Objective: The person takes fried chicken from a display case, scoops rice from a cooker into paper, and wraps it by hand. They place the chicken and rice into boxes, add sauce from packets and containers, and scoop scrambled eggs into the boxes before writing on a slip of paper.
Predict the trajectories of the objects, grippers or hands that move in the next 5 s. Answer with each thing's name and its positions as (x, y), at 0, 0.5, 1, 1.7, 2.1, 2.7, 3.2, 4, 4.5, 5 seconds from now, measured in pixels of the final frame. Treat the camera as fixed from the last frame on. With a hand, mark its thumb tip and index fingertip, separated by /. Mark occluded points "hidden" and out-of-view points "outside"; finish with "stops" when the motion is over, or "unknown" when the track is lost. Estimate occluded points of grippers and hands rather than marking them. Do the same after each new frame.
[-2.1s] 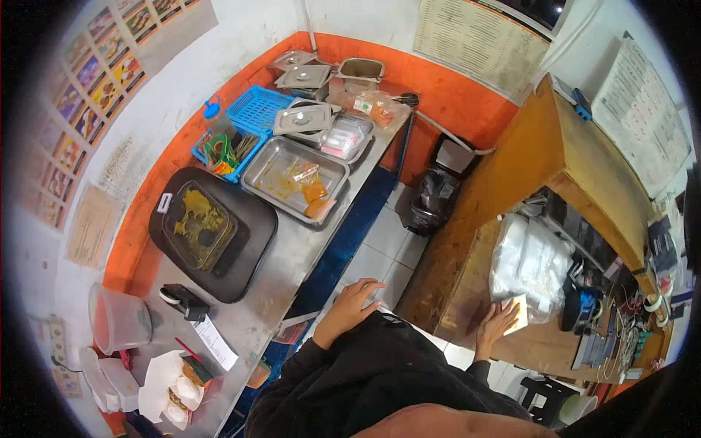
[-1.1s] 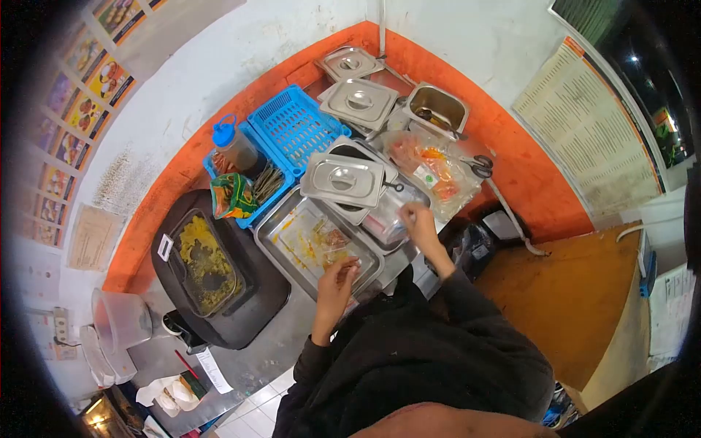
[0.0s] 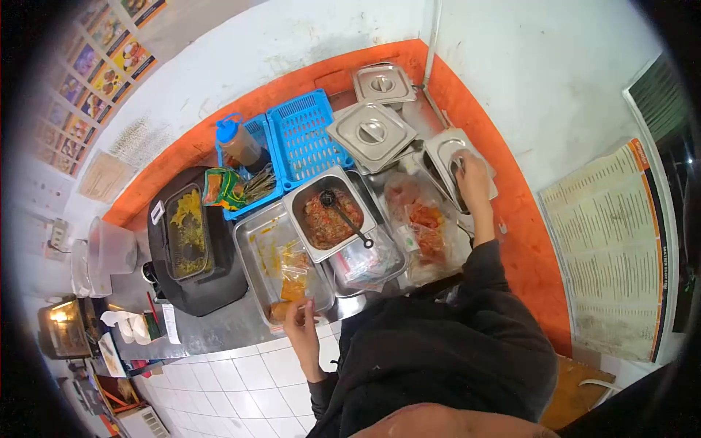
small clear zip bag for sambal: (310, 310) (325, 304) (329, 296) (313, 289) (311, 279) (280, 297) (273, 303) (284, 301) (282, 256) (305, 222)
small black ladle: (344, 216) (344, 216) (344, 216) (344, 216) (344, 216) (330, 213) (327, 219) (332, 234) (337, 218) (328, 202)
left hand: (309, 304)/(308, 301) (324, 304)/(323, 303) (328, 297)/(324, 296) (314, 290)/(312, 294) (322, 297)/(313, 282) (302, 308)/(271, 286) (291, 312)/(261, 294) (303, 310)/(274, 290) (298, 265)/(271, 239) (305, 235)/(296, 207)
right hand: (452, 171)/(450, 155) (463, 171)/(458, 159) (351, 277)/(352, 270) (323, 290)/(328, 284) (327, 289)/(321, 281) (356, 214)/(357, 210) (360, 219)/(341, 213) (360, 231)/(347, 229) (365, 213)/(355, 209) (349, 189)/(343, 188)

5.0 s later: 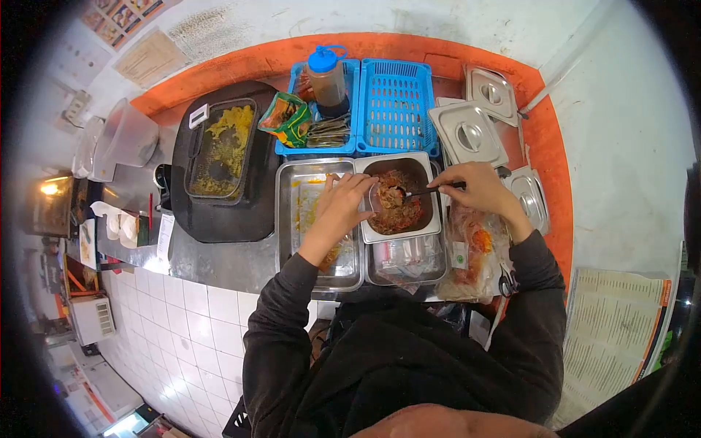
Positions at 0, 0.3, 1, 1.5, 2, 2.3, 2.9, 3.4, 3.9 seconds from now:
small clear zip bag for sambal: (377, 198) (379, 196) (367, 189) (362, 191) (362, 192) (361, 195) (362, 198) (363, 201) (378, 228)
small black ladle: (416, 193) (406, 189) (397, 185) (395, 187) (402, 200) (390, 199) (382, 201) (390, 205) (390, 205)
left hand: (370, 211)/(375, 179) (378, 210)/(377, 179) (379, 200)/(363, 173) stops
right hand: (443, 190)/(436, 185) (436, 193)/(429, 187) (438, 211)/(424, 189) (436, 211)/(423, 194) (423, 221)/(419, 212) (420, 224)/(416, 211) (418, 225)/(410, 210) (406, 215)/(404, 206) (397, 231)/(396, 223)

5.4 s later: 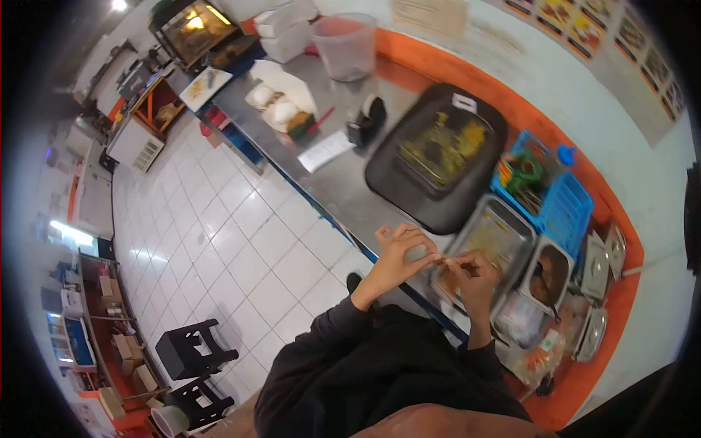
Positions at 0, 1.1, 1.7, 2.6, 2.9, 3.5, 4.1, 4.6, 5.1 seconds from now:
small clear zip bag for sambal: (449, 263) (290, 104) (285, 101) hidden hidden hidden hidden hidden hidden
black-handled scissors: (545, 383) (545, 383) (545, 383) (545, 383) (545, 383) (551, 379) (537, 393) (536, 399) (542, 381)
orange sauce packet: hidden hidden hidden hidden hidden (586, 331) (562, 316) (573, 327) (565, 323)
left hand: (437, 259)/(431, 256) (261, 224)/(261, 231) (276, 152)/(272, 159) (284, 156)/(276, 163) (321, 154)/(304, 148) (564, 356)/(570, 353) (555, 338)/(563, 330) (582, 321)/(582, 317) (572, 319)/(574, 318)
right hand: (450, 260)/(455, 261) (293, 101)/(300, 100) (292, 97)/(295, 99) (439, 217)/(442, 225) (531, 338)/(528, 338) (544, 384)/(553, 381) (527, 407)/(532, 406) (533, 403)/(530, 398) (543, 388)/(532, 385)

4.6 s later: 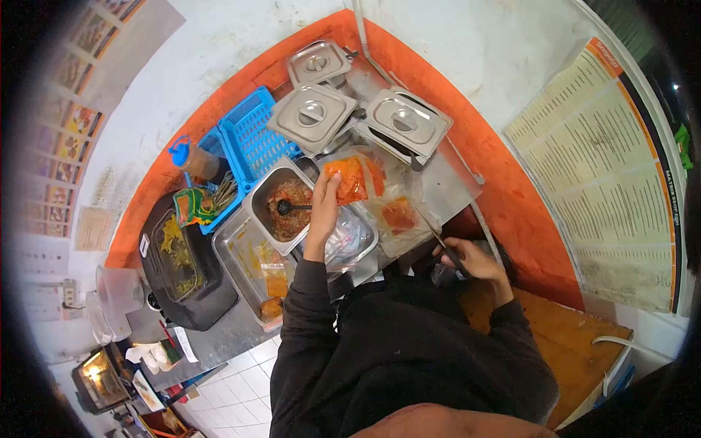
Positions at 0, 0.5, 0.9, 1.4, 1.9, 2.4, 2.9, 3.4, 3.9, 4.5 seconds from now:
square steel pan lid: (406, 120) (406, 120) (406, 120) (406, 120) (406, 120) (406, 120) (409, 122) (288, 199) (267, 211) (279, 208)
black-handled scissors: (444, 245) (408, 245) (441, 232) (458, 218) (446, 192) (443, 198) (443, 198) (443, 198) hidden hidden
orange sauce packet: (353, 178) (340, 194) (391, 204) (398, 207) (398, 207) (398, 207) (398, 207) hidden hidden hidden
orange sauce packet: hidden (365, 165) (365, 165) (365, 165) (363, 165) (312, 206) (244, 327) (218, 394) (221, 426) (171, 406)
left hand: (337, 174)/(342, 164) (326, 194)/(336, 180) (384, 203)/(382, 190) (374, 171)/(373, 158) (374, 176)/(371, 170) (318, 213)/(311, 206) (243, 334)/(247, 335) (219, 402)/(223, 402) (228, 431)/(230, 431) (172, 407)/(174, 407)
right hand: (440, 260)/(439, 252) (411, 254)/(404, 262) (438, 244)/(435, 248) (458, 240)/(470, 233) (455, 208)/(462, 195) (436, 165)/(433, 161) (408, 122)/(402, 112) (277, 204)/(272, 193) (242, 223)/(235, 214) (159, 362)/(155, 360)

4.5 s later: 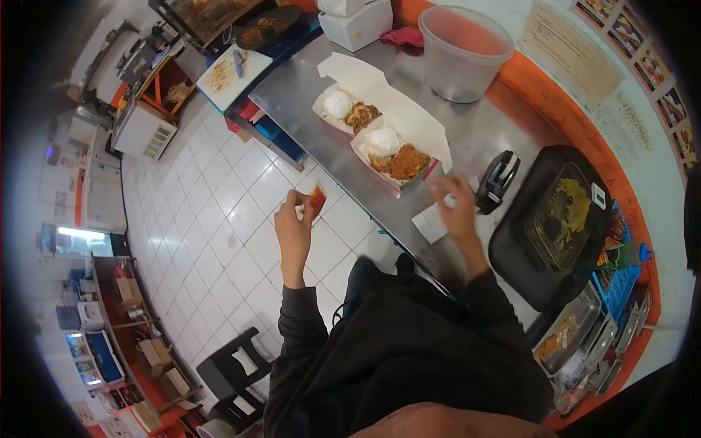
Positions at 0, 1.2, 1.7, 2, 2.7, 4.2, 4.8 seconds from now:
orange sauce packet: (315, 201) (338, 113) stops
left hand: (309, 201)/(306, 202) (320, 101)/(321, 90) (288, 122)/(287, 117) (300, 126)/(297, 119) (270, 179)/(260, 172) (292, 235)/(294, 247) (278, 163)/(284, 174)
right hand: (439, 190)/(440, 181) (418, 163)/(420, 164) (509, 222)/(505, 221) (507, 212)/(503, 214) (492, 186)/(493, 185) (467, 107)/(475, 88) (429, 25)/(426, 13)

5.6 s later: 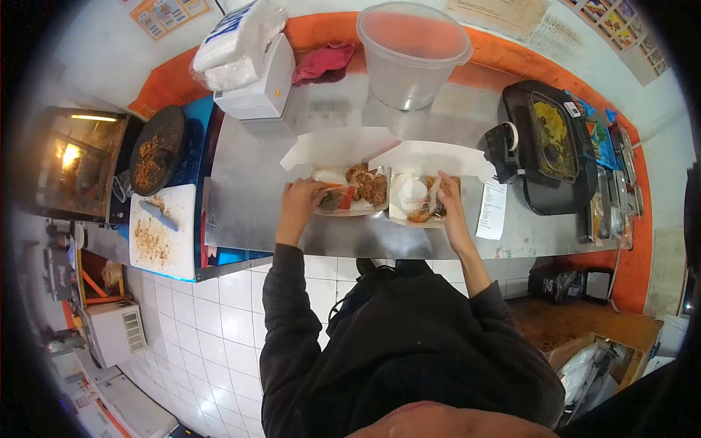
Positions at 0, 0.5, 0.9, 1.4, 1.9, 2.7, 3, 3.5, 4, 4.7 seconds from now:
small clear bag of greens: (435, 199) (412, 213) (414, 209) (408, 212) stops
black mesh food cover: (550, 146) (550, 146) (550, 146) (550, 146) (544, 140) (573, 68) stops
dark serving spoon: (552, 153) (552, 153) (552, 153) (552, 153) (552, 153) (553, 152) (558, 143) (555, 145) (553, 163) (464, 189)
scoop of scrambled egg: hidden hidden hidden hidden hidden hidden hidden hidden (548, 162) (460, 187)
left hand: (324, 197)/(323, 187) (326, 202)/(329, 195) (411, 219)/(408, 214) (514, 232)/(513, 230) (526, 193)/(516, 195) (611, 119)/(605, 110) (550, 176)/(549, 187) (553, 173)/(552, 182) (555, 175)/(554, 183) (502, 241)/(501, 240)
right hand: (438, 194)/(434, 176) (418, 210)/(422, 208) (433, 208)/(442, 208) (546, 230)/(552, 229) (560, 211)/(556, 203) (560, 161)/(558, 154) (565, 158)/(562, 148) (557, 162)/(557, 164) (562, 166)/(556, 170) (484, 204)/(475, 197)

